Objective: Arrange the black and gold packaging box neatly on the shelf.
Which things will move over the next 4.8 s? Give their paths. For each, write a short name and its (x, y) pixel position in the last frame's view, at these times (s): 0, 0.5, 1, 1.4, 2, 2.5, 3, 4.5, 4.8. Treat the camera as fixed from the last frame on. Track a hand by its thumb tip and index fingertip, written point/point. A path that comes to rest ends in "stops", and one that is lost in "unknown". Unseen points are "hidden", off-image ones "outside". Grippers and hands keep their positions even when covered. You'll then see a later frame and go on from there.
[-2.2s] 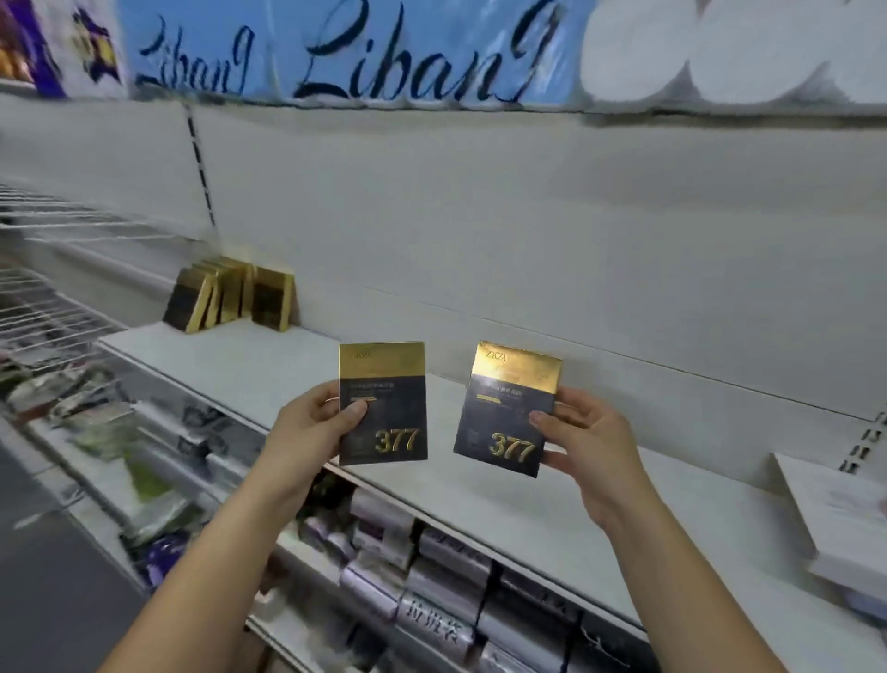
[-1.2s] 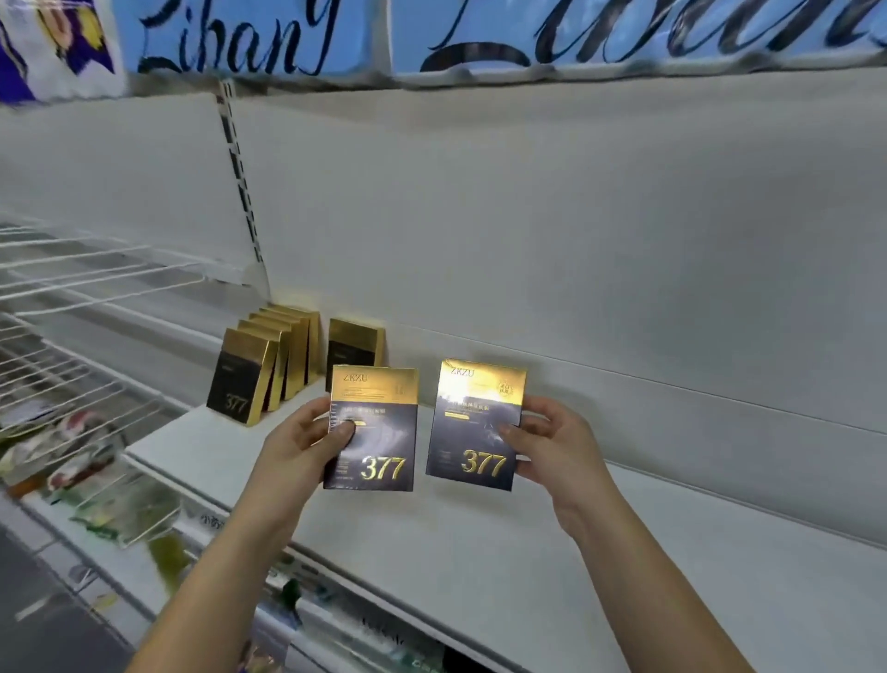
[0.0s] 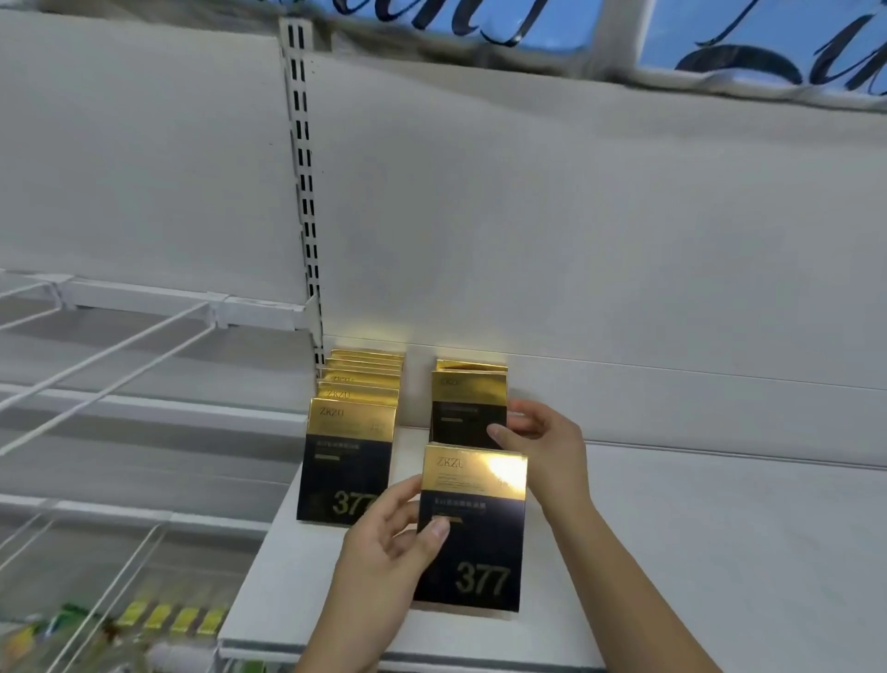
black and gold 377 box: (468, 423) (470, 422) (481, 388) (481, 388) (481, 388) (481, 388) hidden hidden hidden
black and gold 377 box: (471, 527) (483, 518) (487, 486) (472, 439) stops
left hand: (444, 517)/(426, 479) (460, 515)/(442, 469) (463, 481)/(447, 438) (454, 500)/(436, 454) (443, 509)/(427, 465) (577, 511)/(553, 455) outside outside outside
right hand: (491, 427)/(501, 405) (489, 421)/(505, 413) (516, 480)/(526, 453) (497, 435)/(509, 415) (495, 435)/(507, 415) (668, 516)/(696, 449) outside outside outside

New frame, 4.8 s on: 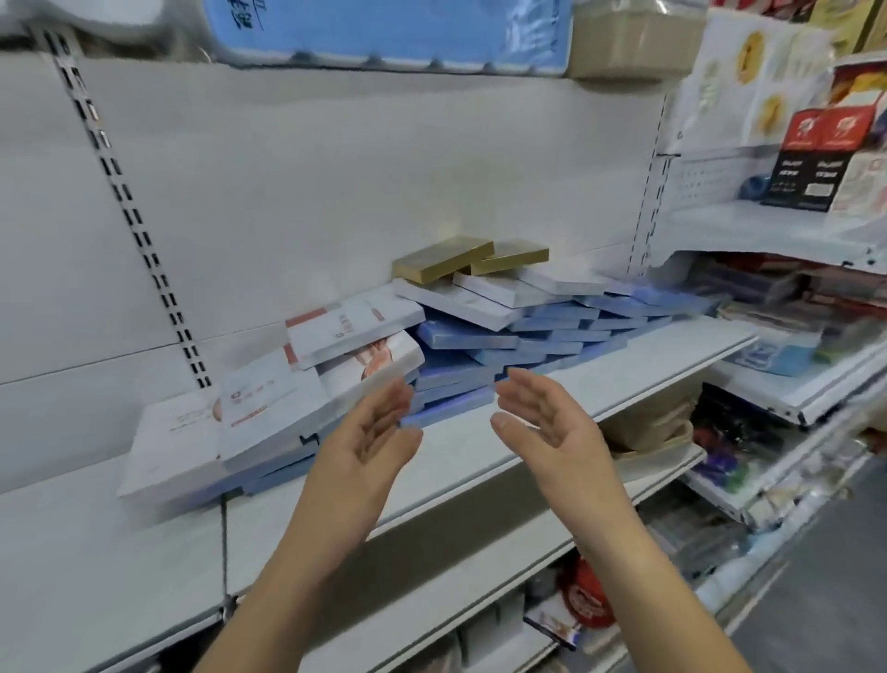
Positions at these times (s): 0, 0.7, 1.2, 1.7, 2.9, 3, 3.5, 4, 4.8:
black and gold 377 box: (442, 258) (452, 258) (462, 262) (453, 233) (144, 357) outside hidden hidden hidden
black and gold 377 box: (509, 255) (509, 255) (508, 247) (533, 236) (346, 282) (262, 323) outside outside hidden
left hand: (413, 422)/(406, 376) (435, 249)/(423, 230) (472, 255)/(447, 244) (442, 224)/(421, 228) (118, 371)/(100, 347) outside unknown
right hand: (493, 417)/(506, 371) (524, 248)/(527, 249) (505, 230)/(512, 247) (538, 221)/(553, 217) (364, 287)/(361, 264) (287, 325)/(281, 304) outside outside unknown

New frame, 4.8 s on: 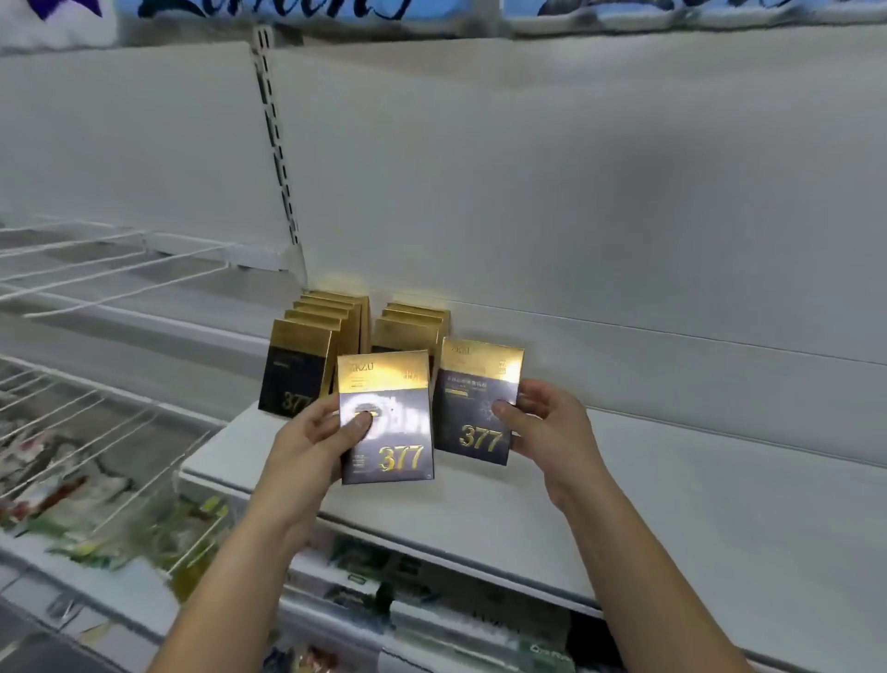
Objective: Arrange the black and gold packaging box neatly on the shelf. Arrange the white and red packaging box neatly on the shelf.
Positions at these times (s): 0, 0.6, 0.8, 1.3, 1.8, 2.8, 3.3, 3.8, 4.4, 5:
black and gold 377 box: (385, 416) (339, 416) (333, 412) (356, 404) (386, 395) stops
black and gold 377 box: (475, 400) (397, 361) (400, 358) (399, 339) (399, 339) (399, 339) hidden hidden hidden hidden
left hand: (368, 420)/(366, 398) (316, 414)/(331, 389) (309, 413)/(325, 383) (340, 404)/(346, 375) (336, 411)/(334, 376) (457, 429)/(474, 387) outside unknown
right hand: (497, 407)/(496, 386) (413, 381)/(434, 365) (410, 380)/(431, 367) (382, 409)/(394, 398) (412, 406)/(423, 390) (536, 446)/(580, 395) outside unknown

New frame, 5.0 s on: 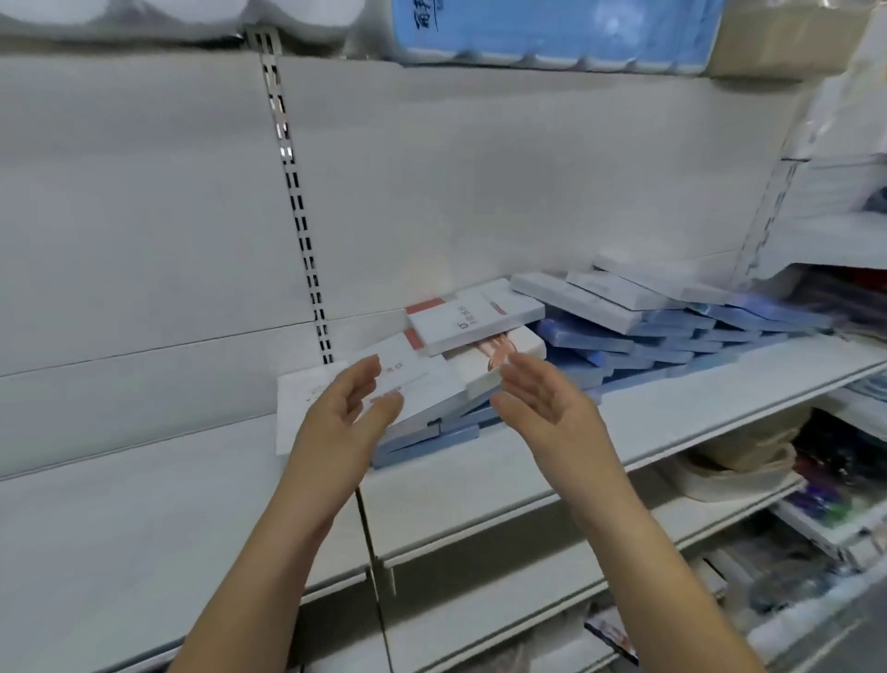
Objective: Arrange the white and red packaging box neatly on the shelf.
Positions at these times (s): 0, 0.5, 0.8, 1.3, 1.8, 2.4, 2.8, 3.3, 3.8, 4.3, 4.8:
white and red box: (402, 382) (402, 382) (407, 377) (389, 384) (310, 392) (210, 399) (71, 512) outside outside outside outside
white and red box: (475, 315) (475, 315) (468, 317) (428, 336) (418, 330) (388, 344) (279, 427) outside outside outside outside
left hand: (393, 390)/(377, 351) (399, 374)/(367, 379) (418, 365)/(374, 389) (398, 367)/(372, 364) (303, 386)/(303, 368) (181, 399)/(174, 381) (13, 518)/(13, 493) outside outside outside outside
right hand: (494, 394)/(506, 348) (489, 339)/(491, 306) (482, 307)/(473, 278) (416, 334)/(425, 296) (403, 312)/(425, 296) (409, 345)/(409, 327) (308, 420)/(308, 393) outside outside outside outside

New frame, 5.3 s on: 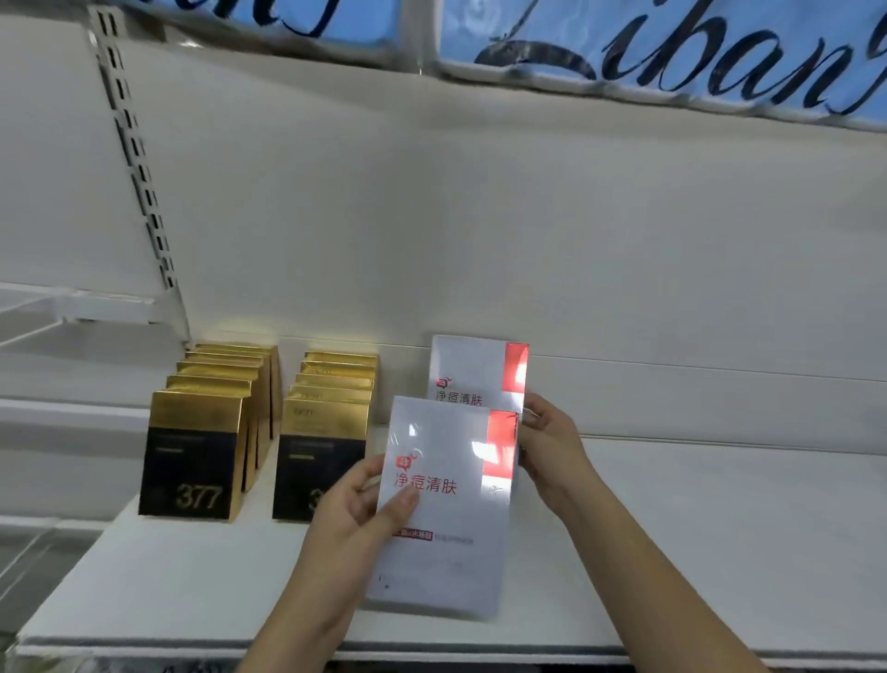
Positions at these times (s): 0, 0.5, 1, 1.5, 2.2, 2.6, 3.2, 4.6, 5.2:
white and red box: (443, 506) (441, 505) (469, 461) (445, 424) (448, 420) (447, 421) (447, 421) hidden hidden
white and red box: (477, 395) (443, 386) (447, 350) (447, 350) (447, 350) (447, 350) hidden hidden hidden
left hand: (419, 496)/(406, 462) (417, 496)/(405, 464) (446, 471)/(421, 427) (449, 501)/(417, 448) (444, 494)/(414, 439) (459, 490)/(434, 433) (862, 620)/(824, 523) outside outside
right hand: (490, 426)/(493, 400) (478, 412)/(488, 392) (504, 459)/(500, 426) (471, 428)/(477, 404) (478, 421)/(478, 400) (492, 420)/(515, 393) outside outside outside

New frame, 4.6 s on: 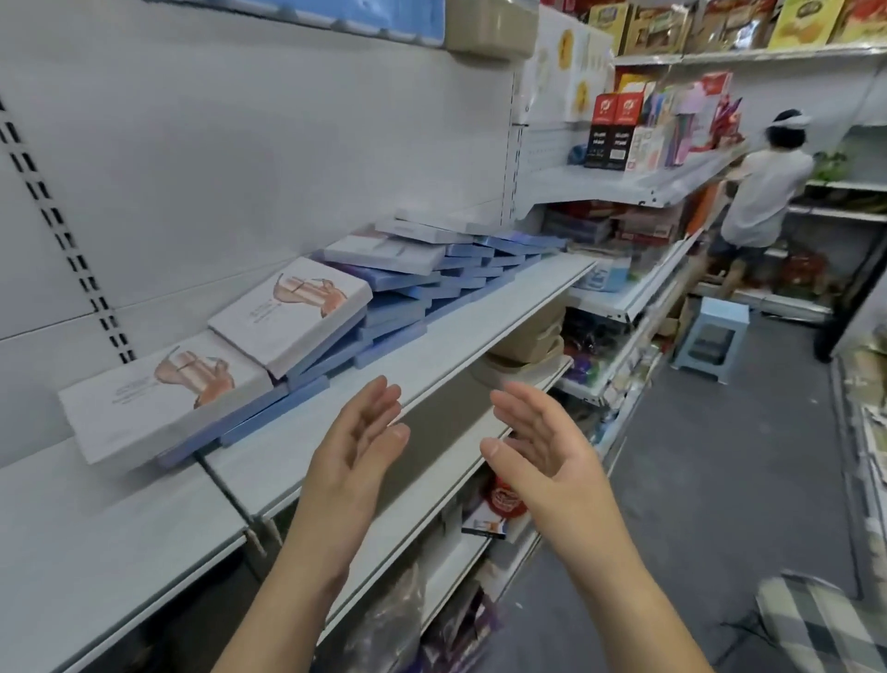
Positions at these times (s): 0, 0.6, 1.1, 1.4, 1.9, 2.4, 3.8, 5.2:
white and red box: (446, 222) (446, 222) (446, 222) (446, 222) (452, 226) (460, 215) (442, 188) (397, 437)
white and red box: hidden hidden hidden (491, 199) (476, 226) (484, 225) (479, 235) (466, 323)
left hand: (399, 428)/(388, 376) (485, 275)/(457, 248) (422, 222)/(408, 194) (435, 203)/(419, 179) (481, 198)/(426, 217) (469, 204)/(440, 152) (437, 170)/(426, 142) (434, 449)/(393, 435)
right hand: (483, 444)/(501, 382) (541, 277)/(543, 248) (502, 215)/(501, 188) (501, 198)/(495, 182) (482, 212)/(478, 215) (485, 233)/(470, 221) (477, 220)/(477, 228) (491, 305)/(459, 299)

